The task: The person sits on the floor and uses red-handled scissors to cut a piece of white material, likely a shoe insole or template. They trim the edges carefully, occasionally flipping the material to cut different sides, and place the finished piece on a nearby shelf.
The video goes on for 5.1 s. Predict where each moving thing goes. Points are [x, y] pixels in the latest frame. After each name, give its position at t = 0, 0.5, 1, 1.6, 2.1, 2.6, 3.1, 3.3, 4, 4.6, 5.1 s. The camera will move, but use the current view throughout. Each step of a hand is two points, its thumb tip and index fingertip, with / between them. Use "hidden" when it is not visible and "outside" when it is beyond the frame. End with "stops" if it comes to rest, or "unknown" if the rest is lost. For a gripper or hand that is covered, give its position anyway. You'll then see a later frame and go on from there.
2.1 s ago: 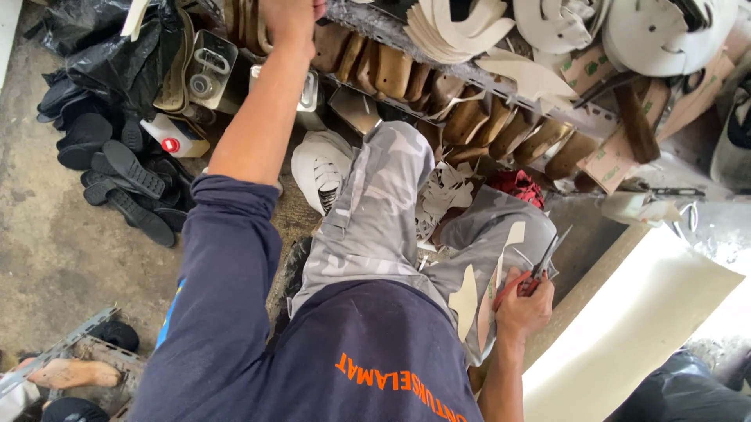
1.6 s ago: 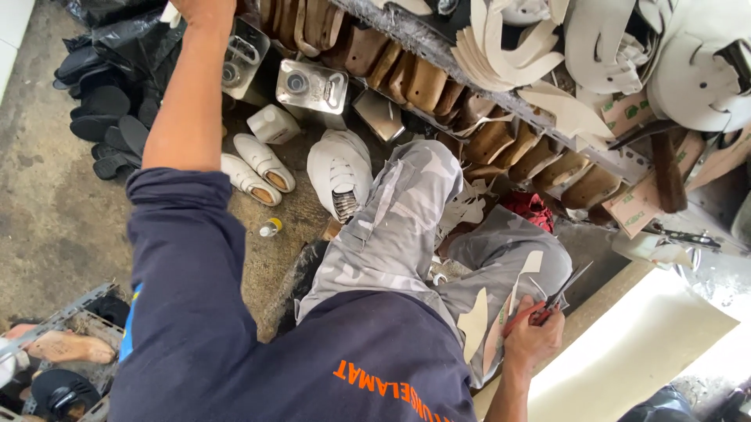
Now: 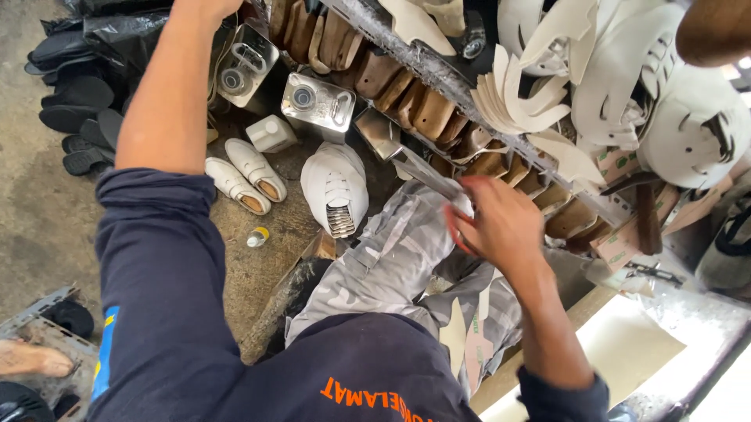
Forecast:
red-handled scissors: [452, 196] [335, 7] outside outside [363, 41] [512, 275] [525, 366] [532, 359] [578, 360] [641, 371] [573, 315]
long white material strip: hidden hidden [240, 1] [228, 19] [244, 136] [416, 186] [450, 219] [462, 232] [479, 234] [510, 264] [506, 263]
pink template with green lettering: [476, 349] [476, 349] [476, 349] [476, 349] [476, 349] [476, 349] [476, 349] [476, 349] [476, 349] [565, 337] [492, 296]
right hand: [446, 206]/[461, 183] [328, 24]/[362, 47] [338, 18]/[377, 39] outside/[342, 11] [353, 78]/[379, 92] [466, 293]/[472, 283] [478, 396]/[493, 369] [501, 360]/[512, 348] [564, 360]/[574, 360] [597, 359]/[598, 355] [538, 328]/[538, 318]

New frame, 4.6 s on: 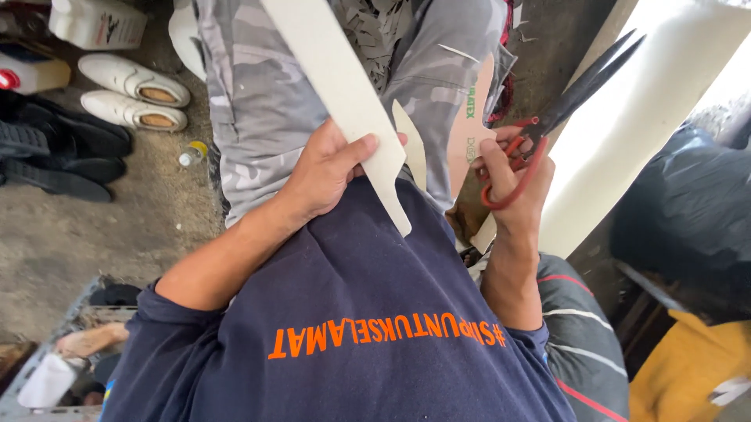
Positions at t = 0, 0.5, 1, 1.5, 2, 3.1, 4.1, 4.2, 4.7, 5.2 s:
red-handled scissors: [543, 127] [403, 103] [391, 98] [383, 104] [388, 103] [385, 123] [375, 196] [369, 190] [357, 188] [362, 187]
long white material strip: [332, 76] [315, 81] [312, 86] [312, 90] [315, 90] [309, 92] [279, 99] [294, 105] [293, 111] [295, 112]
pink template with green lettering: [471, 129] [360, 125] [360, 126] [355, 127] [358, 127] [344, 121] [322, 167] [329, 171] [331, 177] [332, 178]
left hand: [378, 140]/[382, 115] [349, 134]/[363, 119] [297, 117]/[361, 111] [302, 120]/[360, 135] [297, 122]/[359, 137] [336, 140]/[354, 120] [298, 188]/[307, 174] [304, 188]/[313, 177] [306, 194]/[312, 195] [300, 178]/[311, 188]
right hand: [488, 139]/[492, 134] [365, 143]/[370, 130] [358, 132]/[366, 132] [356, 135]/[366, 121] [362, 134]/[371, 123] [354, 142]/[363, 127] [373, 230]/[387, 212] [371, 225]/[382, 210] [368, 222]/[372, 212] [379, 212]/[393, 207]

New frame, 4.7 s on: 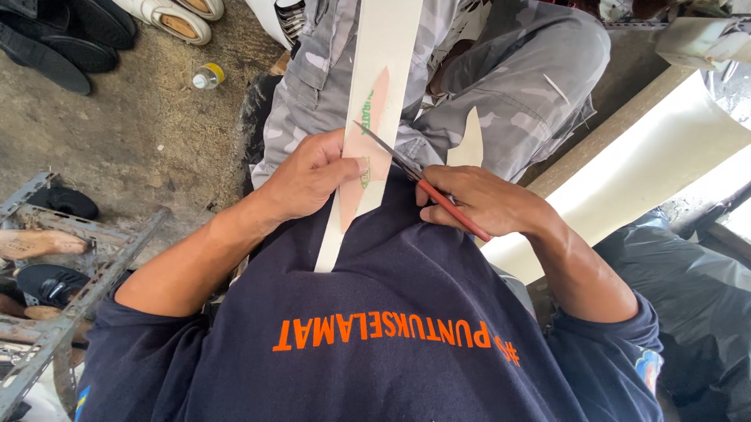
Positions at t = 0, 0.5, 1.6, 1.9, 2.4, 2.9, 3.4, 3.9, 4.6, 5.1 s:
red-handled scissors: [417, 176] [418, 175] [438, 167] [443, 164] [446, 170] [441, 166] [443, 165] [441, 151] [418, 127] [417, 130]
long white material strip: [384, 68] [382, 69] [421, 70] [420, 68] [421, 61] [426, 56] [428, 52] [417, 43] [395, 51] [399, 62]
pink template with green lettering: [365, 149] [365, 149] [403, 138] [405, 141] [415, 138] [421, 137] [421, 138] [416, 139] [386, 160] [368, 171]
left hand: [363, 165]/[368, 167] [359, 144]/[367, 159] [409, 140]/[416, 150] [413, 142]/[424, 150] [420, 143]/[431, 146] [425, 140]/[438, 146] [425, 143]/[440, 147] [419, 142]/[433, 146] [391, 159]/[403, 162] [371, 169]/[385, 170]
right hand: [420, 216]/[422, 205] [428, 207]/[443, 206] [431, 213]/[443, 222] [433, 213]/[442, 225] [423, 210]/[440, 229] [410, 195]/[425, 207] [413, 187]/[426, 203] [411, 175]/[418, 195] [400, 171]/[413, 189] [406, 172]/[427, 202]

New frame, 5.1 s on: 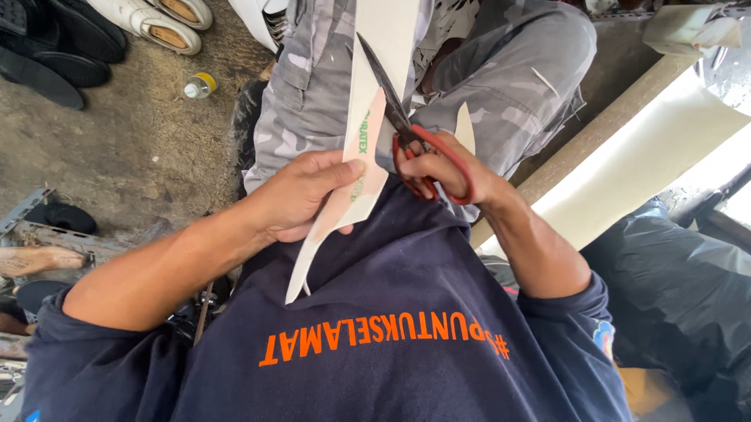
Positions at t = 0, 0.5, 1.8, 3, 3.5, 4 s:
red-handled scissors: [405, 127] [375, 160] [461, 209] [457, 204] [456, 207] [457, 200]
long white material strip: [383, 59] [351, 76] [341, 61] stops
pink template with green lettering: [359, 170] [320, 202] [442, 81] [433, 99] [435, 105] [435, 117]
left hand: [361, 168]/[376, 169] [327, 203]/[341, 206] [453, 138]/[455, 102] [447, 149]/[437, 118] [448, 153]/[438, 102] [446, 157]/[443, 117]
right hand: [395, 170]/[418, 198] [383, 205]/[414, 214] [430, 244]/[418, 218] [423, 239]/[422, 237] [429, 230]/[469, 245] [427, 225]/[441, 231]

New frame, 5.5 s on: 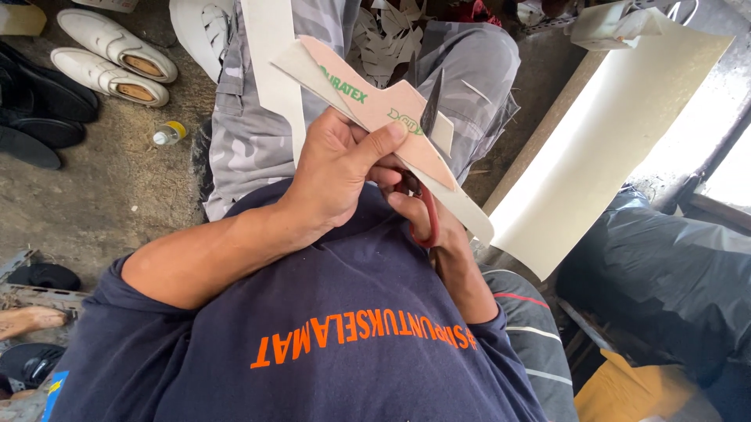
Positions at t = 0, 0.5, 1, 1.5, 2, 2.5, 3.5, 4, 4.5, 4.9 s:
red-handled scissors: [422, 176] [409, 176] [486, 144] [520, 132] [492, 105] [489, 115] [442, 166] [424, 179] [389, 175] [392, 178]
pink template with green lettering: [381, 108] [385, 116] [378, 96] [402, 121] [401, 184] [399, 187] [360, 75] [346, 60] [353, 56] [354, 58]
left hand: [402, 127]/[390, 120] [406, 129]/[400, 125] [405, 106]/[397, 102] [356, 107]/[344, 96] [403, 192]/[413, 231] [414, 191]/[400, 241] [382, 98]/[368, 75] [374, 82]/[356, 48] [371, 63]/[355, 26] [373, 67]/[356, 28]
right hand: [377, 201]/[370, 176] [395, 175]/[391, 154] [432, 149]/[435, 127] [463, 126]/[457, 126] [428, 163]/[432, 153] [418, 171]/[421, 162] [420, 190]/[399, 179] [402, 207]/[390, 190] [371, 209]/[364, 194] [374, 205]/[386, 223]

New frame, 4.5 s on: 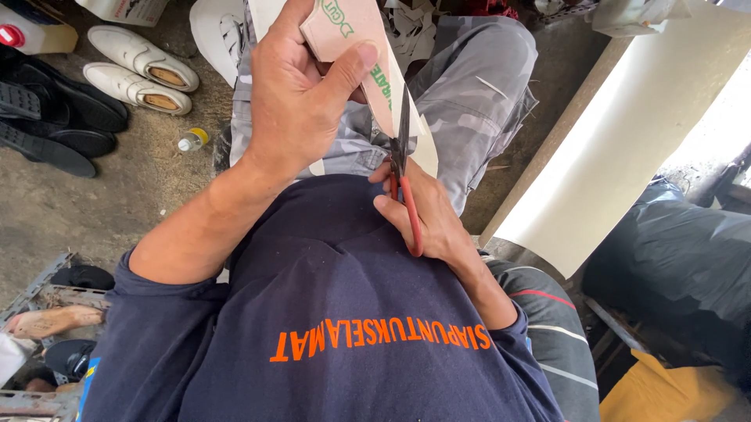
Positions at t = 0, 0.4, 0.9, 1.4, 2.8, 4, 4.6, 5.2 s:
red-handled scissors: [399, 164] [402, 167] [405, 167] [408, 165] [423, 155] [442, 182] [429, 213] [462, 129]
pink template with green lettering: [356, 41] [357, 43] [363, 57] [367, 75] [397, 149] [342, 180] [319, 199] [409, 124]
left hand: [374, 46]/[356, 10] [376, 51]/[358, 11] [383, 72]/[366, 54] [390, 91]/[376, 74] [394, 157]/[401, 140] [350, 181]/[408, 143] [306, 198]/[392, 192] [401, 138]/[404, 113]
right hand: [380, 199]/[375, 184] [385, 196]/[397, 214] [384, 193]/[399, 211] [383, 188]/[399, 207] [396, 176]/[417, 188] [432, 219]/[412, 200] [430, 249]/[423, 234] [396, 156]/[418, 125]

